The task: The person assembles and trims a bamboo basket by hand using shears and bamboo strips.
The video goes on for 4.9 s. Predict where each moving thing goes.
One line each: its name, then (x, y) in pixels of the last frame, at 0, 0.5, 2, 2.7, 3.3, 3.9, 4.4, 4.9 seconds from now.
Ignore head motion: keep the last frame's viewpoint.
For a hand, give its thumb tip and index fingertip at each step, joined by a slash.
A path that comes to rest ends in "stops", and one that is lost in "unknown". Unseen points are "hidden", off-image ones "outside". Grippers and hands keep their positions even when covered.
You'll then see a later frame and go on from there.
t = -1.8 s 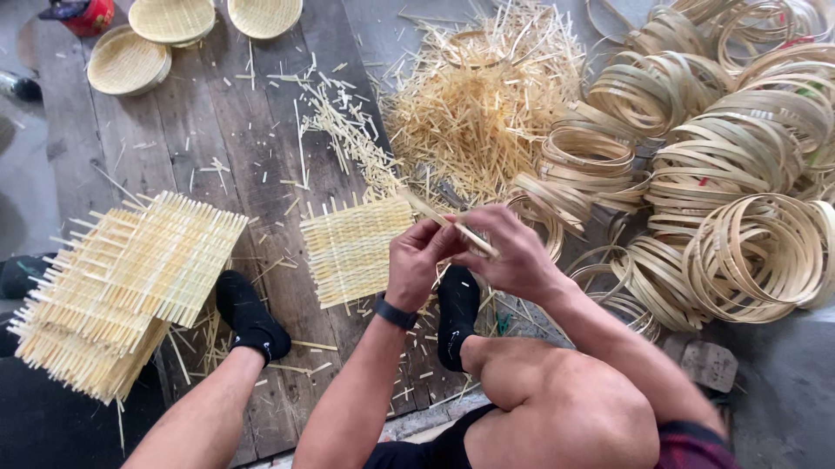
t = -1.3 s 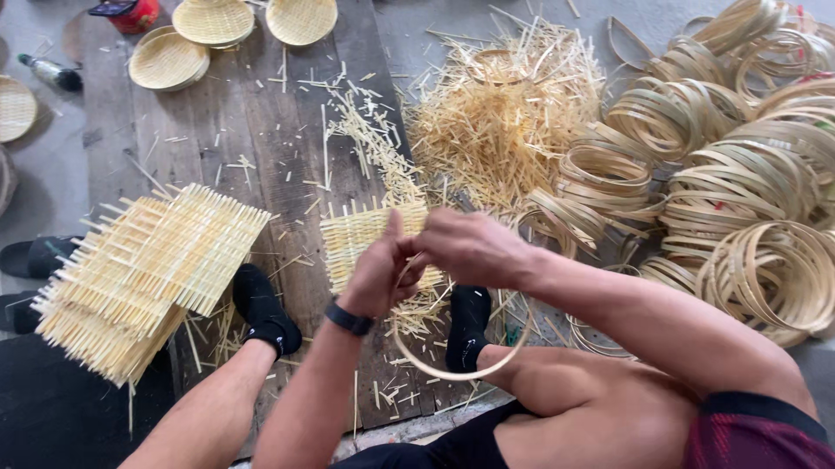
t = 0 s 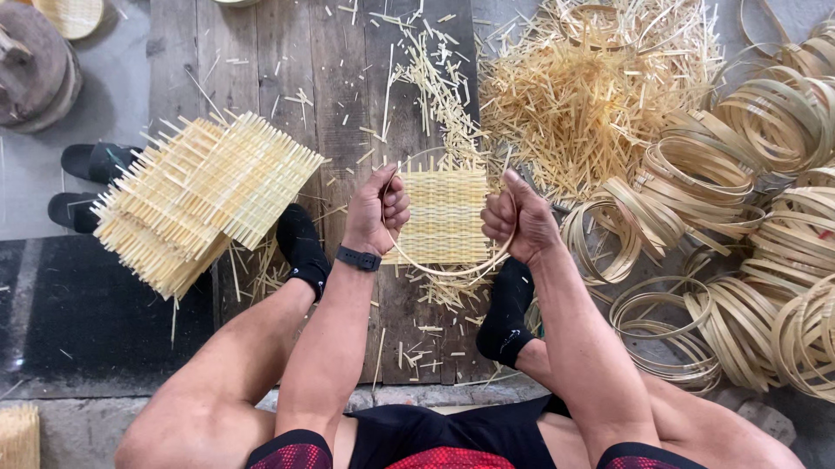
thin bamboo hoop: (450, 212) (432, 195) (439, 216) (437, 203) (441, 206) (437, 217) (433, 212) (428, 221)
woven bamboo mat: (441, 216) (441, 216) (441, 216) (429, 179) (441, 175) (437, 192) (432, 192) (428, 213)
left hand: (388, 165)/(393, 187) (374, 177)/(377, 184) (397, 219)/(392, 216) (430, 167)/(433, 162) (430, 168)/(433, 166) (431, 174)/(432, 176) (418, 169)/(421, 164) (404, 175)/(405, 197)
right hand: (512, 170)/(513, 211) (482, 190)/(480, 188) (481, 211)/(486, 207) (419, 247)/(415, 205) (417, 241)/(415, 205) (443, 173)/(443, 172) (501, 159)/(494, 158) (643, 255)/(643, 247)

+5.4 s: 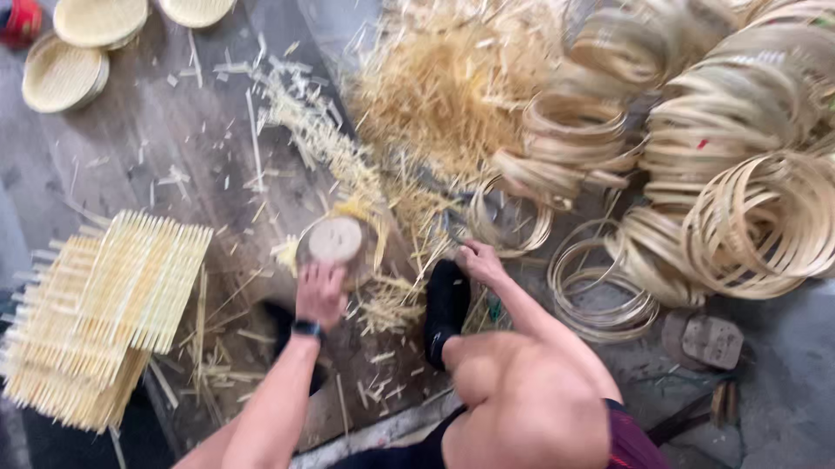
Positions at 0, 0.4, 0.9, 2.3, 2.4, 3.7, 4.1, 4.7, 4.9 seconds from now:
thin bamboo hoop: (339, 245) (327, 243) (317, 234) (353, 235) (358, 239) (351, 229) (342, 225) stops
woven bamboo mat: (342, 242) (329, 240) (315, 233) (351, 234) (356, 237) (348, 229) (340, 224) stops
round wooden mold: (335, 244) (328, 243) (318, 234) (355, 235) (360, 239) (352, 229) (343, 225) stops
metal shears: (450, 215) (450, 215) (441, 198) (398, 198) (392, 200) (394, 194) (393, 192) (399, 194) (405, 192)
left hand: (342, 287)/(341, 270) (346, 252)/(302, 222) (350, 238)/(319, 206) (363, 271)/(374, 225) (363, 272)/(378, 227) (376, 242)/(348, 199) (370, 236)/(336, 198) (364, 257)/(360, 206) (376, 239)/(341, 200)
right hand: (460, 241)/(461, 235) (501, 242)/(500, 239) (461, 221)/(467, 204) (421, 202)/(432, 187) (415, 206)/(425, 186) (413, 206)/(423, 184) (413, 200)/(423, 181) (419, 196)/(430, 184) (426, 196)/(436, 182)

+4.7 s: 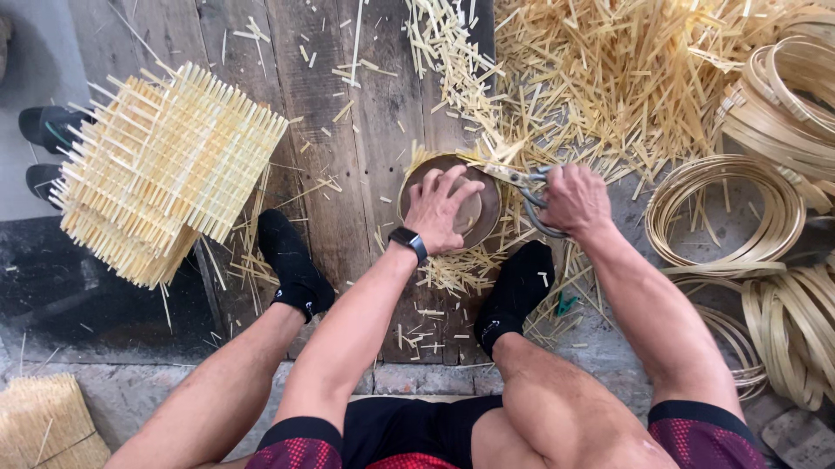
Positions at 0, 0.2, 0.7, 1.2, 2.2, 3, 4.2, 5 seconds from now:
thin bamboo hoop: (450, 202) (450, 199) (450, 195) (451, 198) (461, 208) (463, 206) (457, 214) (467, 207)
round wooden mold: (453, 203) (453, 199) (452, 196) (452, 199) (461, 212) (463, 210) (468, 221) (476, 212)
metal shears: (524, 181) (533, 182) (534, 180) (522, 177) (572, 157) (575, 167) stops
left hand: (456, 239)/(479, 184) (479, 227)/(462, 168) (479, 224)/(467, 166) (472, 231)/(477, 176) (459, 159)/(452, 154) (411, 187)/(413, 184) (431, 237)/(425, 233) (457, 198)/(436, 167)
right hand: (544, 191)/(564, 181) (553, 195)/(572, 183) (551, 196)/(568, 180) (535, 196)/(560, 179) (563, 199)/(589, 177) (503, 221)/(505, 222) (486, 227)/(507, 202) (468, 229)/(502, 198)

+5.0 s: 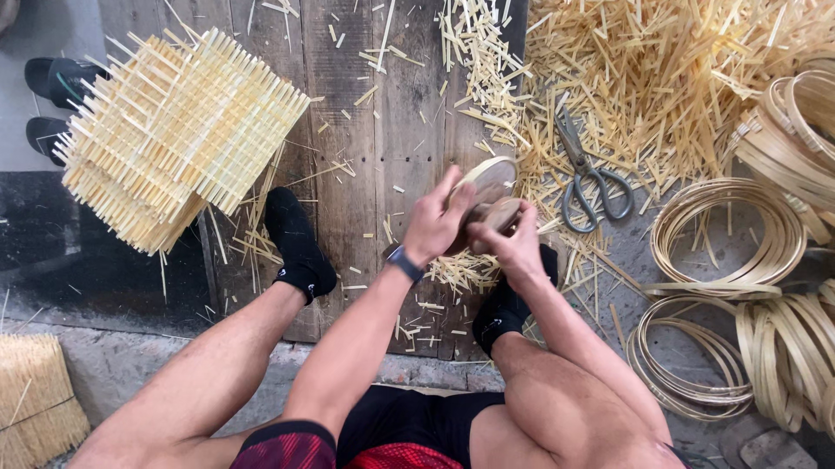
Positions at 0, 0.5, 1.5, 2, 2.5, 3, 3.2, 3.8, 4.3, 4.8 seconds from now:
round wooden mold: (485, 211) (484, 221) (459, 195) (449, 180) hidden hidden hidden hidden hidden hidden
woven bamboo mat: (232, 119) (232, 119) (232, 119) (195, 93) (457, 199) (455, 195) (454, 193) (450, 190) (461, 199) (460, 205)
left hand: (471, 194)/(450, 162) (451, 194)/(456, 179) (434, 183)/(426, 173) (222, 136)/(202, 119) (443, 253)/(460, 236) (405, 197)/(398, 186) (407, 202)/(367, 175) (438, 238)/(439, 238) (438, 243)/(438, 246) (495, 294)/(493, 287)
right hand: (476, 227)/(511, 200) (476, 238)/(508, 211) (509, 204)/(480, 201) (495, 225)/(484, 225) (507, 203)/(507, 196) (499, 200)/(508, 188) (498, 198)/(509, 185) (500, 197)/(515, 187) (624, 233)/(635, 218) (742, 308)/(748, 306)

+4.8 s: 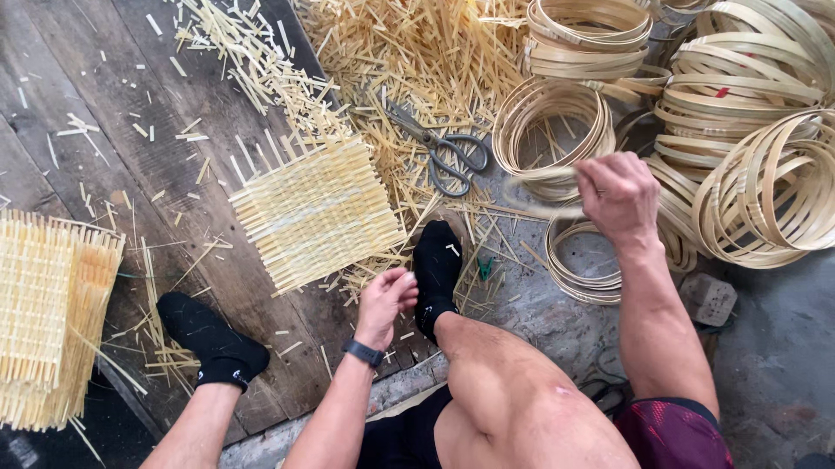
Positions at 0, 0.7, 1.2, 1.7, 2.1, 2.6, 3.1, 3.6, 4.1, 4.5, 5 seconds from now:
thin bamboo hoop: (555, 193) (400, 187) (415, 333) (424, 331) (297, 253) (314, 253) (319, 222) (331, 212) (329, 213) (336, 216) (339, 217)
left hand: (406, 277)/(405, 272) (398, 239)/(400, 229) (352, 275)/(353, 267) (256, 270)/(309, 323) (175, 262)/(216, 256) (222, 238)/(239, 258) (253, 235)/(259, 234) (285, 231)/(277, 223) (287, 233)/(280, 226) (295, 235)/(289, 233) (299, 238)/(292, 238)
right hand: (577, 176)/(578, 172) (402, 224)/(405, 211) (368, 271)/(372, 252) (333, 306)/(334, 295) (362, 159)/(339, 186) (362, 174)/(360, 209) (358, 193)/(364, 184) (369, 187)/(374, 176) (365, 183)/(370, 176) (371, 189)/(376, 180) (371, 193)/(381, 181)

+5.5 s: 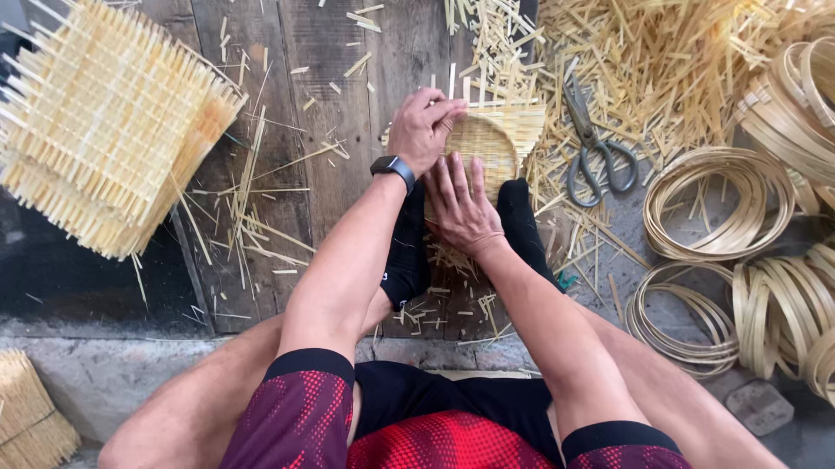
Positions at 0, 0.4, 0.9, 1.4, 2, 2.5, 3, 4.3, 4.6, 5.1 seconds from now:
metal shears: (591, 143) (591, 143) (591, 143) (591, 143) (591, 143) (591, 143) (591, 143) (576, 179) (536, 169) (528, 158)
woven bamboo mat: (466, 159) (462, 159) (466, 158) (472, 159) (458, 152) (458, 151) (454, 165) (459, 180) (461, 176) (465, 176)
thin bamboo hoop: (466, 167) (463, 165) (466, 165) (465, 170) (456, 162) (455, 158) (452, 168) (452, 183) (453, 177) (458, 176)
left hand: (459, 115)/(461, 105) (461, 114)/(459, 104) (459, 118)/(460, 106) (457, 116)/(461, 102) (456, 109)/(456, 103) (458, 94)/(454, 98) (460, 108)/(456, 106) (474, 210)/(481, 155) (493, 205)/(449, 145) (482, 202)/(470, 140)
right hand: (424, 219)/(427, 169) (422, 219)/(426, 167) (424, 218)/(429, 169) (444, 221)/(437, 169) (465, 104)/(467, 102) (468, 97)/(477, 112) (492, 106)/(494, 132) (566, 212)/(585, 201) (540, 186)/(569, 161) (541, 172)/(568, 162)

